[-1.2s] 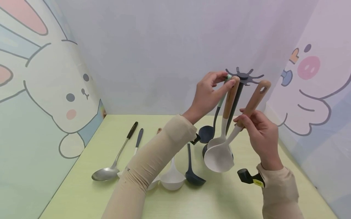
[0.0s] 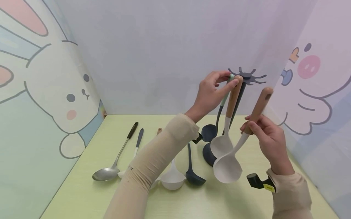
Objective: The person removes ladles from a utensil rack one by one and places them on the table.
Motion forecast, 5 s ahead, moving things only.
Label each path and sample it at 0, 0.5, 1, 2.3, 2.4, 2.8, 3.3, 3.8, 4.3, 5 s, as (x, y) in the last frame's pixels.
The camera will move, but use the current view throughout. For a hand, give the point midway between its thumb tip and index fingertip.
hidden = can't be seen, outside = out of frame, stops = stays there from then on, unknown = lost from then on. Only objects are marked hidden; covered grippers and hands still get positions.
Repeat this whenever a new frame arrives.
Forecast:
white ladle with wooden handle: (245, 136) (249, 139) (251, 140) (250, 150) (250, 150) (249, 153) (249, 154) (248, 155) (245, 156) (241, 160)
right hand: (249, 122) (251, 125) (252, 124) (246, 128) (246, 129) (244, 132) (243, 135) (241, 136) (237, 141) (236, 148)

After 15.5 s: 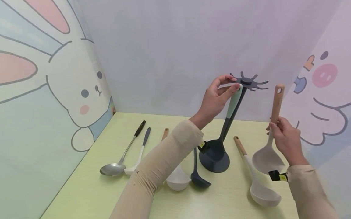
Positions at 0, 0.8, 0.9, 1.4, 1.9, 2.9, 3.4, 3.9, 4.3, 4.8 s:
white spouted ladle with wooden handle: (272, 131) (276, 139) (276, 140) (277, 149) (278, 154) hidden hidden hidden (275, 164) hidden
right hand: (275, 122) (276, 129) (276, 129) (275, 135) (275, 140) unknown

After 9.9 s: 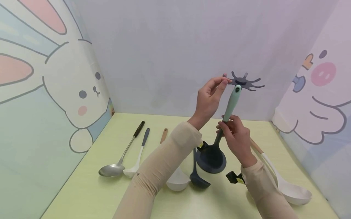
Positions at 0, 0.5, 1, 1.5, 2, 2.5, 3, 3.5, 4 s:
black ladle with mint green handle: (224, 123) (224, 124) (224, 124) (225, 124) (225, 124) (231, 126) (240, 125) (251, 125) hidden
right hand: (222, 122) (222, 122) (223, 122) (223, 122) (223, 122) (230, 122) (239, 121) (251, 119) unknown

